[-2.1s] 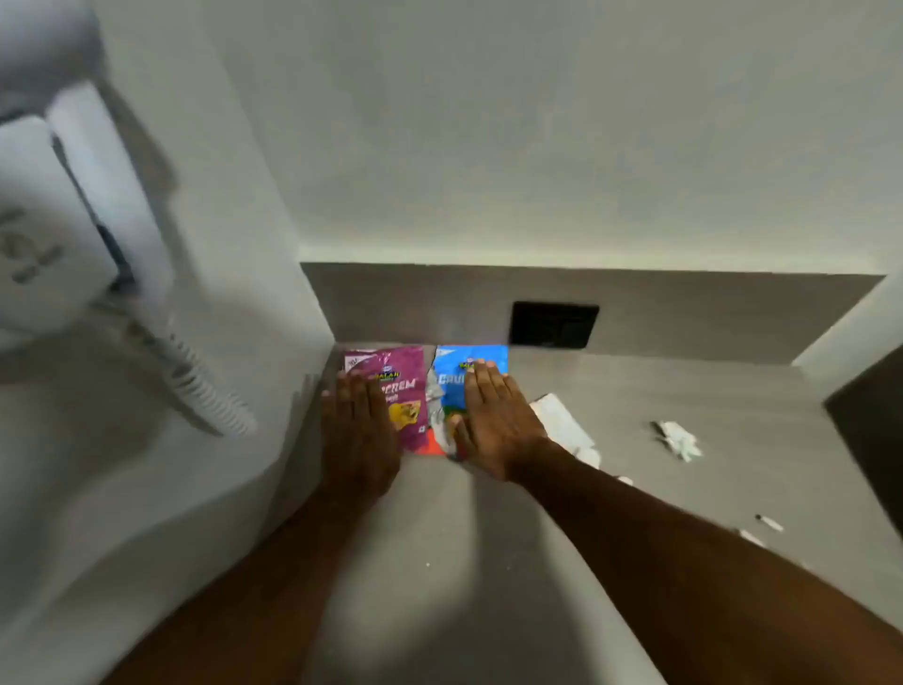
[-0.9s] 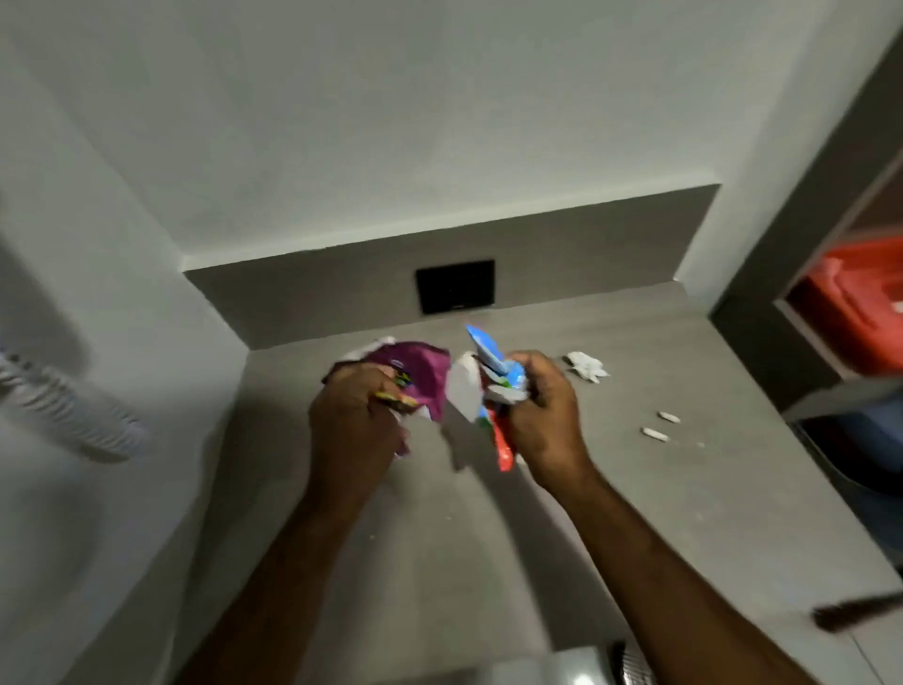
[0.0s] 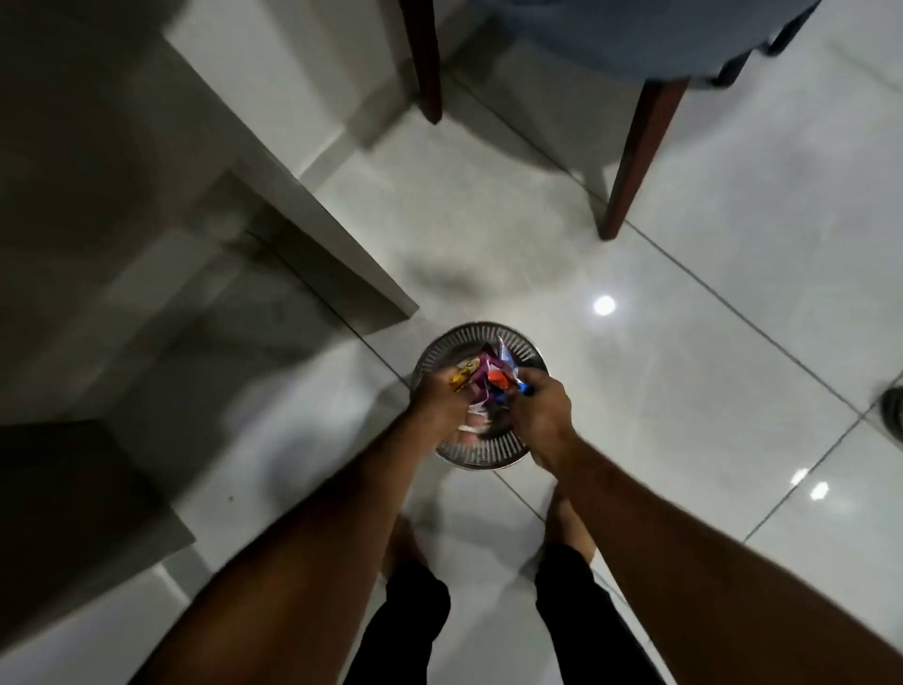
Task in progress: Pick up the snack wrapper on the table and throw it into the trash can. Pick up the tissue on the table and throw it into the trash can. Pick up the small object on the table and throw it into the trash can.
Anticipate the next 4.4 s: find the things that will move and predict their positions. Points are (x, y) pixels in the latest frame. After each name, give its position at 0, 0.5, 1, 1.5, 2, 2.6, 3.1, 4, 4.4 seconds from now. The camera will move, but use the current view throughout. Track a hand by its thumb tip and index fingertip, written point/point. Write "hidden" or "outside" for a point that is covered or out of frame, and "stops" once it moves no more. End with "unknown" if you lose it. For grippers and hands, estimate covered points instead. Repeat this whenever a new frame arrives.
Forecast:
purple snack wrapper: (477, 379) (481, 383) (481, 390) (480, 397) stops
large white tissue: outside outside outside outside outside (511, 387) (480, 383) (487, 386) (489, 387)
small crumpled tissue: outside outside outside outside outside (591, 272) (512, 368) hidden hidden
left hand: (479, 389)/(479, 376) (468, 395)/(458, 375) unknown
right hand: (509, 396)/(504, 375) (482, 390)/(490, 377) unknown

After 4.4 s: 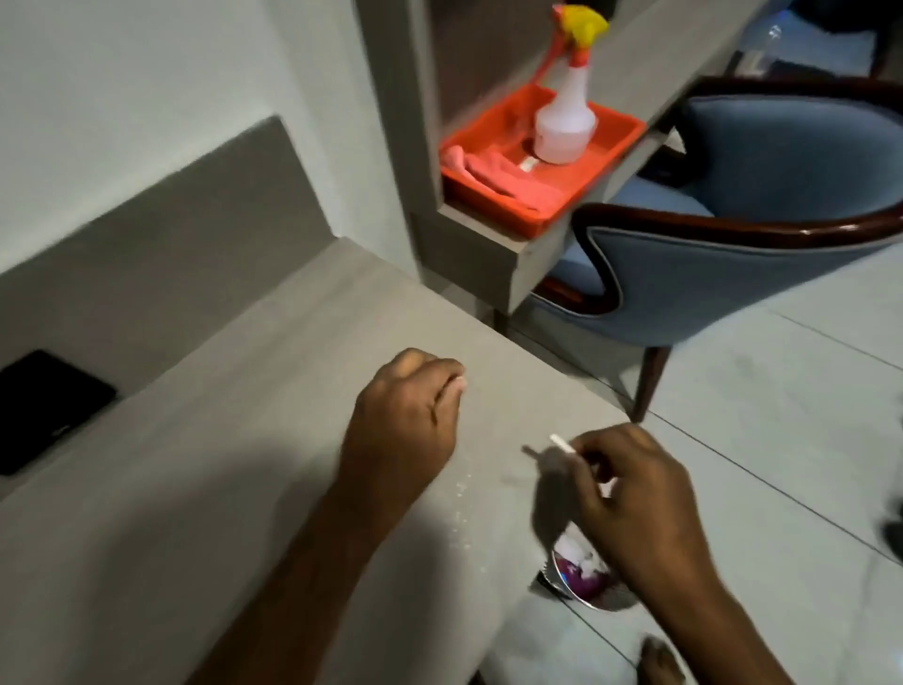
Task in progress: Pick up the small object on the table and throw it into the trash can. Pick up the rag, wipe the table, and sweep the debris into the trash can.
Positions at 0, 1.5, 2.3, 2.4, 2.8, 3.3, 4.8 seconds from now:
pink rag: (501, 177) (501, 177) (480, 163) (480, 162) (593, 124) (715, 517) (460, 335)
metal mesh trash can: (593, 558) (593, 558) (593, 558) (593, 558) (593, 558) (593, 558) outside
left hand: (451, 376)/(454, 370) (578, 203)/(518, 151) (440, 239)/(380, 244) (441, 242)/(380, 240) (571, 218)/(504, 197) (666, 569)/(627, 517) outside
right hand: (567, 462)/(566, 461) (638, 213)/(638, 178) (486, 184)/(492, 190) (488, 184)/(492, 192) (611, 153)/(609, 130) (735, 489)/(694, 492) (471, 382)/(428, 333)

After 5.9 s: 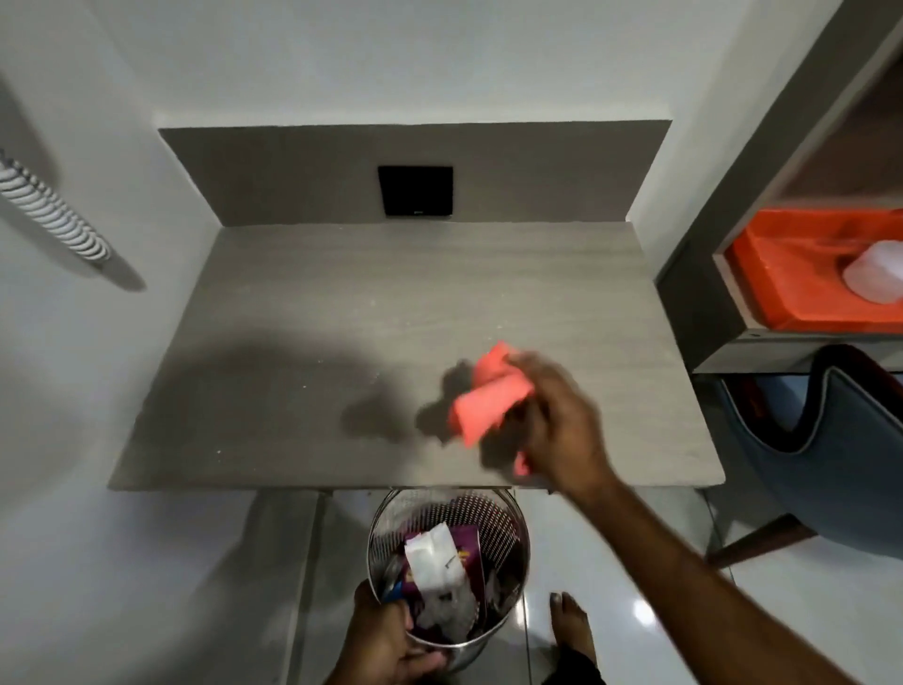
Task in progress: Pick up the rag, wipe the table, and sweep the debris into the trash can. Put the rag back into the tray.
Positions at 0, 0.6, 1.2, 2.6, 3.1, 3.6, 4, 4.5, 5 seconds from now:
pink rag: (494, 400) (413, 386) (595, 357) hidden (224, 444) (313, 571) (512, 553) (607, 583) (783, 568)
metal mesh trash can: (449, 568) (394, 554) (367, 546) hidden hidden (339, 597) (506, 581) (599, 609) (757, 669)
left hand: (417, 574)/(421, 563) (361, 579)/(359, 561) (319, 583)/(319, 547) unknown
right hand: (527, 401)/(506, 359) (395, 428)/(391, 385) (581, 357)/(583, 327) unknown

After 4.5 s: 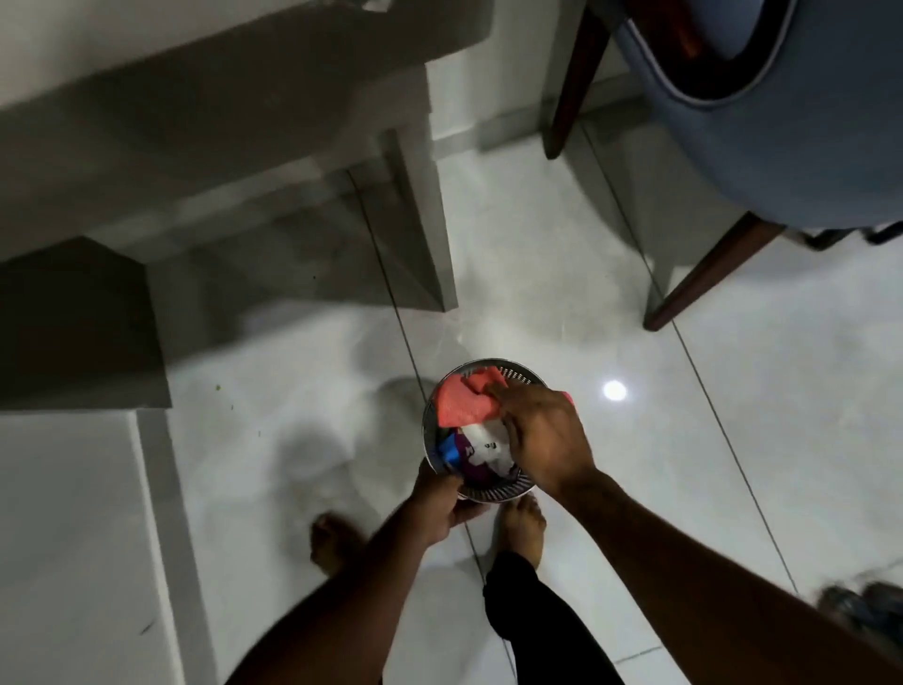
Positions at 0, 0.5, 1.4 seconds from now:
pink rag: (477, 398) (747, 194) hidden
metal mesh trash can: (488, 431) (655, 590) hidden
left hand: (469, 469)/(478, 454) (831, 247)/(767, 177) unknown
right hand: (503, 419)/(485, 378) (724, 352)/(710, 232) unknown

